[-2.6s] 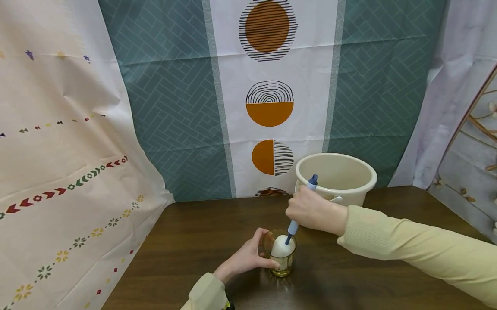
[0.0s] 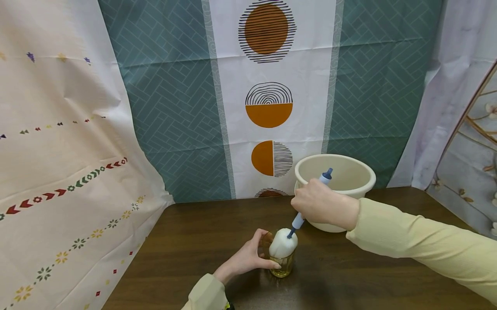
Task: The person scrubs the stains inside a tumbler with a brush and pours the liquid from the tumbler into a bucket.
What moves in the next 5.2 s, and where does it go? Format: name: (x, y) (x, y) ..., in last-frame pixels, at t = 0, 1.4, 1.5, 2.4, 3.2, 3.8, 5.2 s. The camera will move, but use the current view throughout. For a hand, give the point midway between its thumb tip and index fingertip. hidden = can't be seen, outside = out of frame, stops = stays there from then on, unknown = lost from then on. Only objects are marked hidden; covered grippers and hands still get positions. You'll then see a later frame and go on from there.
blue-handled sponge brush: (299, 220) (292, 212) (292, 212) (300, 213) (299, 217) (292, 214) (298, 214)
right hand: (301, 212) (296, 204) (296, 204) (303, 203) (302, 210) (297, 207) (302, 202)

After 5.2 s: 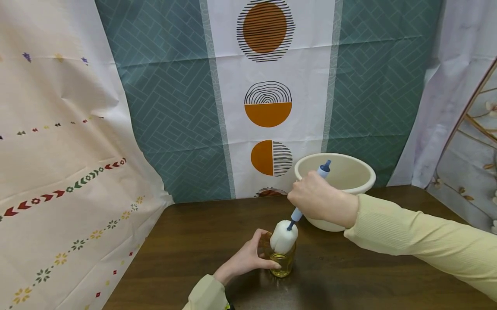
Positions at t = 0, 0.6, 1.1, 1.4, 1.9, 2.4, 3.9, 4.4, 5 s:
blue-handled sponge brush: (297, 214) (296, 219) (293, 223) (291, 223) (291, 224) (290, 226) (291, 229) (290, 229) (291, 223)
right hand: (301, 201) (298, 209) (295, 214) (294, 215) (294, 214) (293, 214) (292, 217) (294, 216) (294, 211)

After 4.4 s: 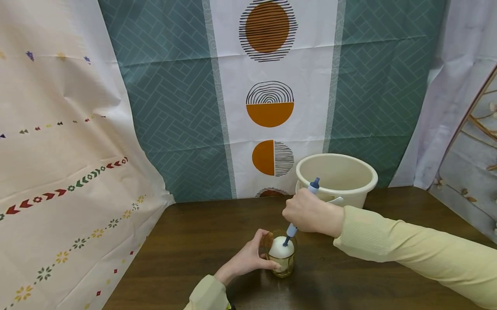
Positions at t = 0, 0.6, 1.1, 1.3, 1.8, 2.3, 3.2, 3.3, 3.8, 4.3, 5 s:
blue-handled sponge brush: (292, 229) (293, 224) (295, 223) (296, 223) (295, 224) (293, 219) (298, 214) (299, 215) (301, 220) (300, 222) (301, 216)
right hand: (296, 217) (296, 211) (299, 206) (298, 208) (297, 214) (296, 211) (301, 203) (301, 203) (303, 211) (304, 215) (305, 208)

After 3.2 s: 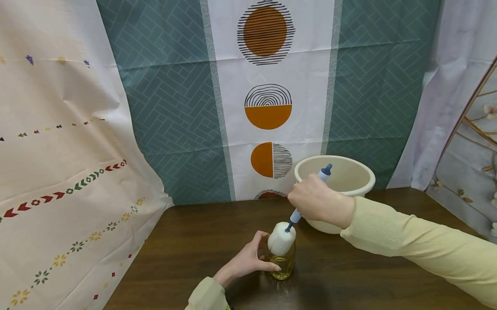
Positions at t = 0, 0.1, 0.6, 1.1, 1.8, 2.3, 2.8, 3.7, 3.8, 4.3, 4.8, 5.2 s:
blue-handled sponge brush: (297, 215) (297, 216) (299, 221) (299, 223) (300, 217) (300, 215) (302, 214) (305, 219) (305, 220) (300, 220) (295, 218) (296, 218)
right hand: (299, 204) (300, 204) (302, 212) (303, 216) (304, 209) (304, 207) (305, 207) (310, 210) (309, 212) (305, 214) (298, 211) (298, 210)

